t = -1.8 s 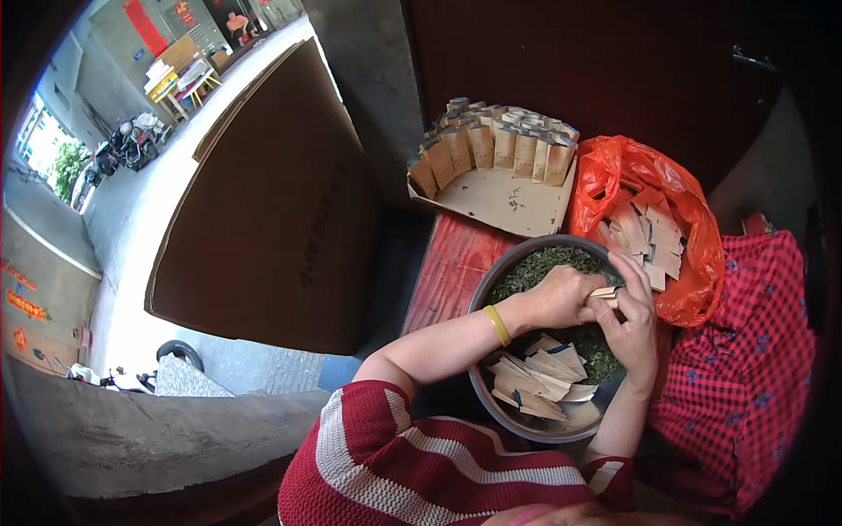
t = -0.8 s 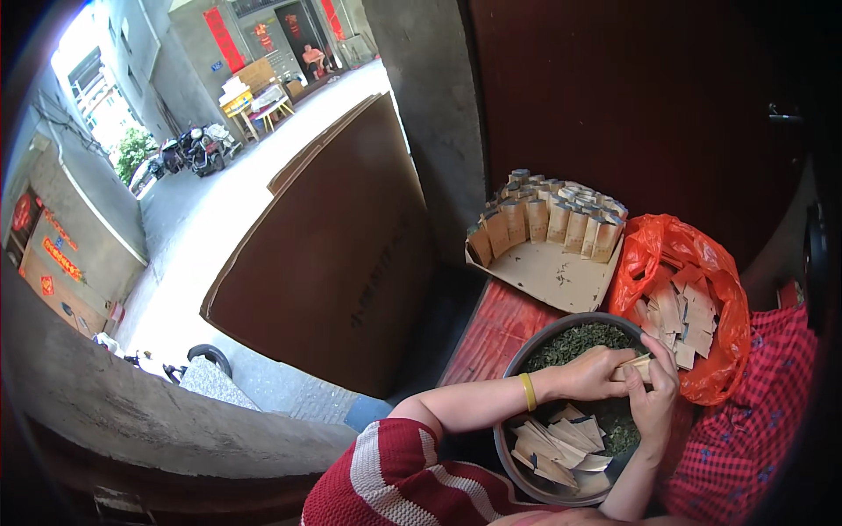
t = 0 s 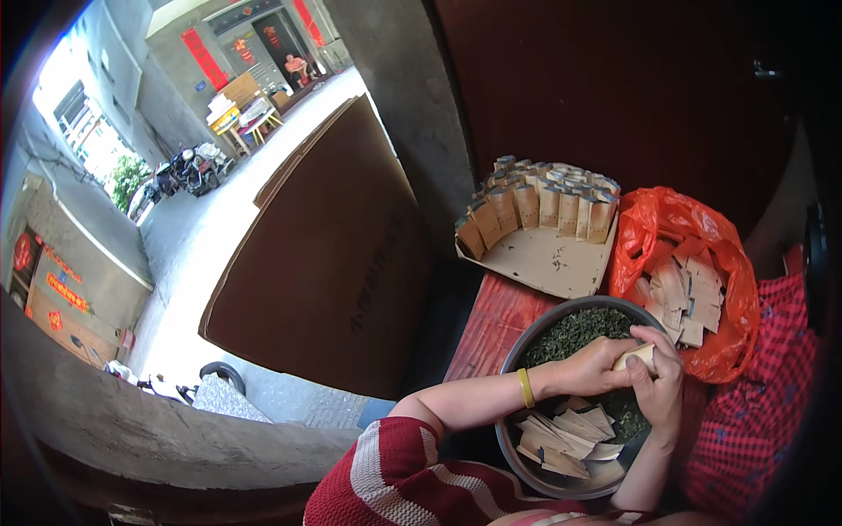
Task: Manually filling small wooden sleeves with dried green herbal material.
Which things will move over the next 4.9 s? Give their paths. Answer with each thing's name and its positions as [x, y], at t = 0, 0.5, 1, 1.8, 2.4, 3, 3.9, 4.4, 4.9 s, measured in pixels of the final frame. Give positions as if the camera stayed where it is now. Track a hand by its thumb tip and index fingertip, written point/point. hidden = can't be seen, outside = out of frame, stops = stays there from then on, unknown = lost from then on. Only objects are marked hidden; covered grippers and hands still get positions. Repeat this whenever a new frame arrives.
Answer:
small kraft paper sleeve: [638, 358] [644, 344] [647, 340] [632, 310] [630, 305] [527, 218] stops
left hand: [640, 379]/[639, 364] [631, 338]/[626, 354] [625, 342]/[627, 339] [628, 334]/[628, 308] [617, 296]/[620, 305] [511, 206]/[513, 212] [550, 214]/[560, 208] [502, 423]/[503, 438] outside
right hand: [629, 359]/[634, 350] [624, 359]/[634, 339] [641, 340]/[655, 330] [627, 331]/[633, 318] [619, 329]/[628, 311] [629, 335]/[624, 333] [630, 338]/[625, 337] [578, 396]/[580, 392] [571, 406]/[574, 406]

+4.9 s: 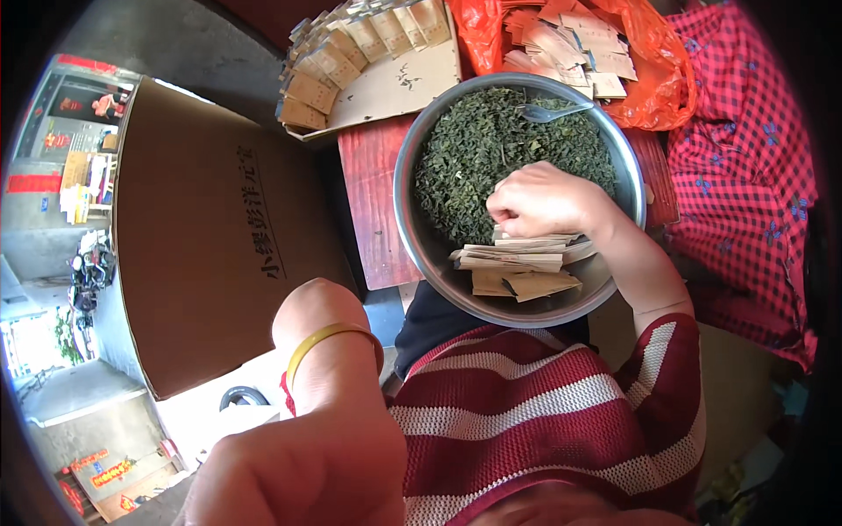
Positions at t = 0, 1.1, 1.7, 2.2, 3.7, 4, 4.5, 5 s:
small kraft paper sleeve: [516, 234] [490, 117] [475, 122] [462, 120] [475, 124] stops
translucent plastic spoon: [551, 113] [551, 113] [551, 113] [543, 98] [543, 99] [545, 84] [552, 90] [545, 91]
right hand: [512, 221]/[516, 218] [517, 105]/[513, 105] [539, 90]/[537, 87] [565, 118]/[563, 108] [551, 68]/[546, 87] [565, 61]/[549, 78] [560, 70]/[562, 72] [560, 65]/[553, 82]

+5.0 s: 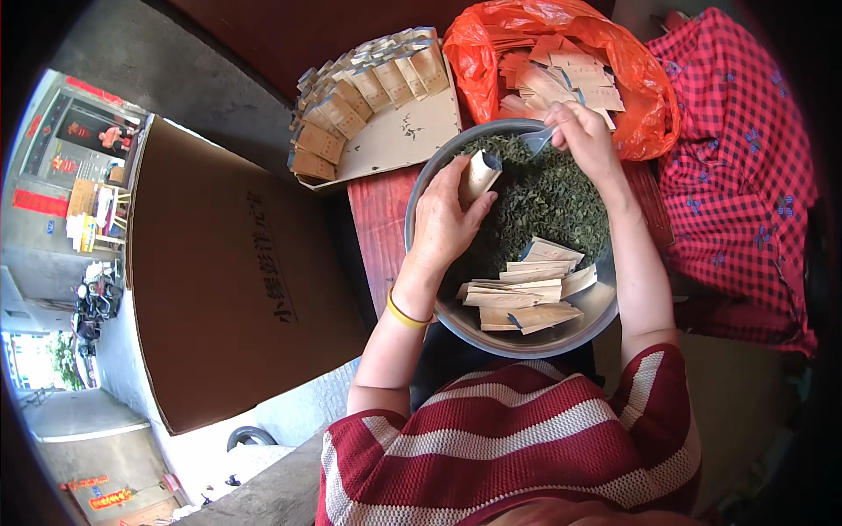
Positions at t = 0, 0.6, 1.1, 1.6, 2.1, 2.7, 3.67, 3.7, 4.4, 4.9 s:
small kraft paper sleeve: [480, 176] [483, 176] [484, 177] [479, 179] [474, 178] [476, 179] [475, 180] [476, 178] [484, 186] [500, 201]
translucent plastic spoon: [538, 139] [536, 140] [536, 140] [494, 160] [525, 158] [502, 148] [492, 161] [495, 157] [562, 154] [562, 154]
left hand: [493, 197]/[469, 156] [493, 197]/[470, 157] [495, 199]/[471, 159] [494, 196]/[471, 158] [490, 193]/[466, 157] [492, 196]/[464, 159] [493, 194]/[465, 157] [493, 193]/[465, 157] [504, 198]/[471, 146] [524, 228]/[527, 201]
right hand: [551, 109]/[545, 126] [549, 116]/[553, 120] [550, 108]/[544, 125] [515, 158]/[513, 150] [532, 126]/[534, 136] [533, 138]/[531, 131] [518, 152]/[519, 148] [522, 150]/[523, 145] [509, 192]/[510, 178] [538, 197]/[527, 184]

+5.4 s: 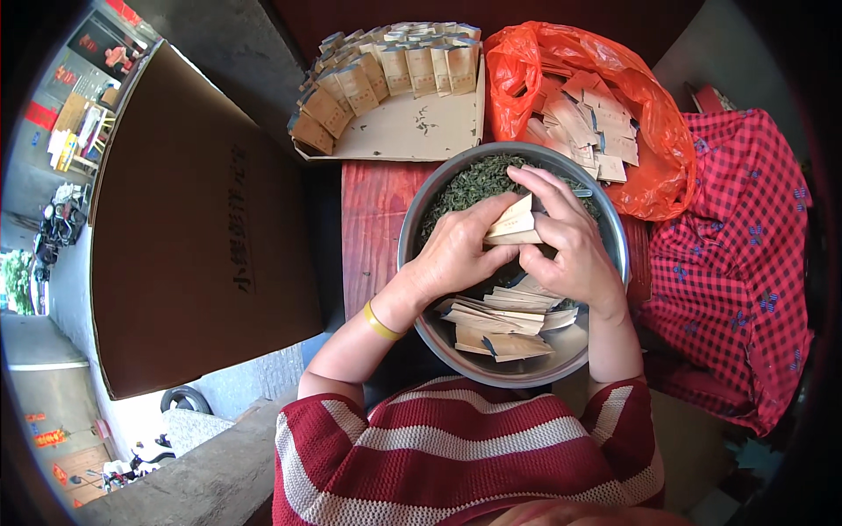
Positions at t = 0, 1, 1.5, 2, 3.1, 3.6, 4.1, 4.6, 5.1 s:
small kraft paper sleeve: [513, 222] [515, 226] [502, 215] [502, 228] [494, 210] [498, 200] [505, 200] [512, 200] [500, 194]
left hand: [513, 249]/[516, 195] [522, 238]/[518, 204] [499, 198]/[494, 217] [503, 210]/[504, 224] [486, 187]/[478, 205] [512, 216]/[491, 197] [509, 215]/[491, 208] [512, 218]/[498, 200] [508, 211]/[503, 173]
right hand: [533, 242]/[522, 219] [542, 232]/[530, 219] [514, 231]/[516, 191] [509, 231]/[515, 210] [500, 235]/[519, 236] [504, 231]/[512, 223] [501, 236]/[505, 224] [504, 233]/[502, 218] [516, 215]/[514, 203]

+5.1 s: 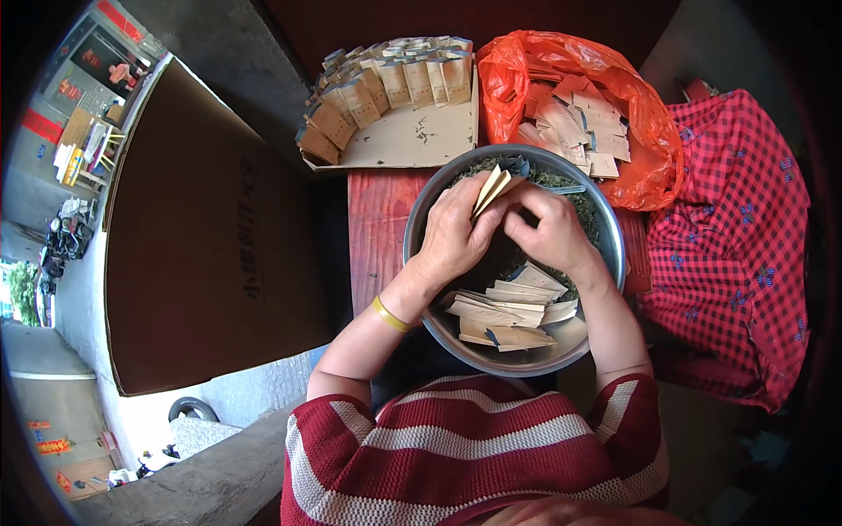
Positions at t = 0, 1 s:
small kraft paper sleeve: [495, 192] [506, 207]
left hand: [503, 207]/[497, 172] [490, 215]/[500, 191]

